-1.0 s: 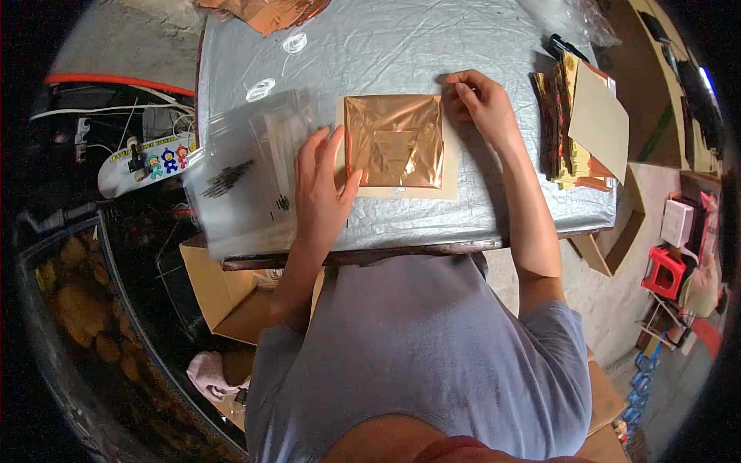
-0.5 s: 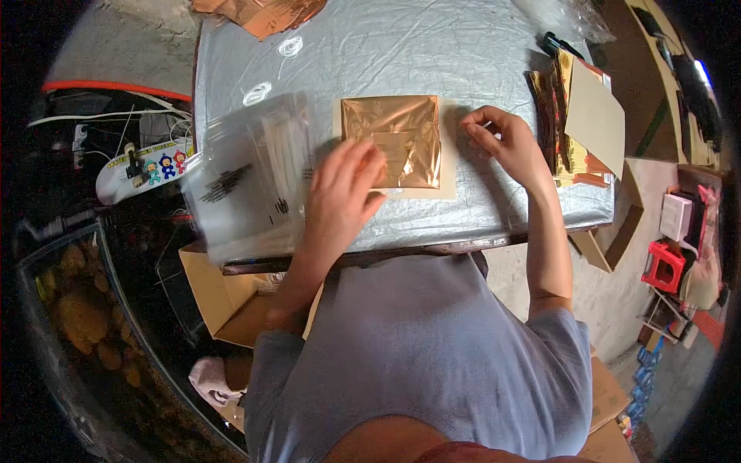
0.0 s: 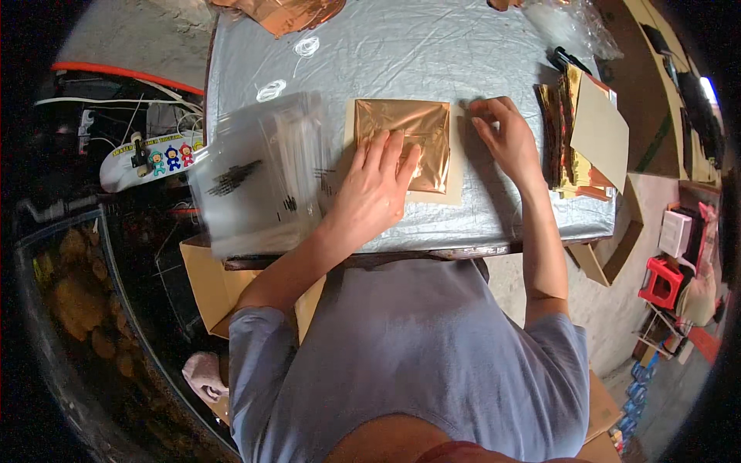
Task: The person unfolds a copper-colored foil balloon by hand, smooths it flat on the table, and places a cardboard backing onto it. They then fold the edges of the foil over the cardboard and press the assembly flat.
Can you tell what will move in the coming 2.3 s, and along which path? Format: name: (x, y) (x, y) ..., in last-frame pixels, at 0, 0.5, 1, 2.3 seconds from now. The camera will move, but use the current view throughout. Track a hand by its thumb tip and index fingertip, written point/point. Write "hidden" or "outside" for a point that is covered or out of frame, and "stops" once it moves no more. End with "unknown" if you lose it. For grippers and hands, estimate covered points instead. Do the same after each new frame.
copper foil balloon: (403, 146) (403, 145) (403, 143) (392, 123)
tan cardboard backing sheet: (404, 152) (405, 151) (406, 151) (494, 132)
left hand: (400, 183)/(413, 148) (398, 178)/(413, 141) (397, 169)/(403, 137) (364, 130)/(374, 127)
right hand: (478, 121)/(475, 109) (465, 105)/(468, 100) (455, 108)/(454, 107) (526, 104)/(522, 84)

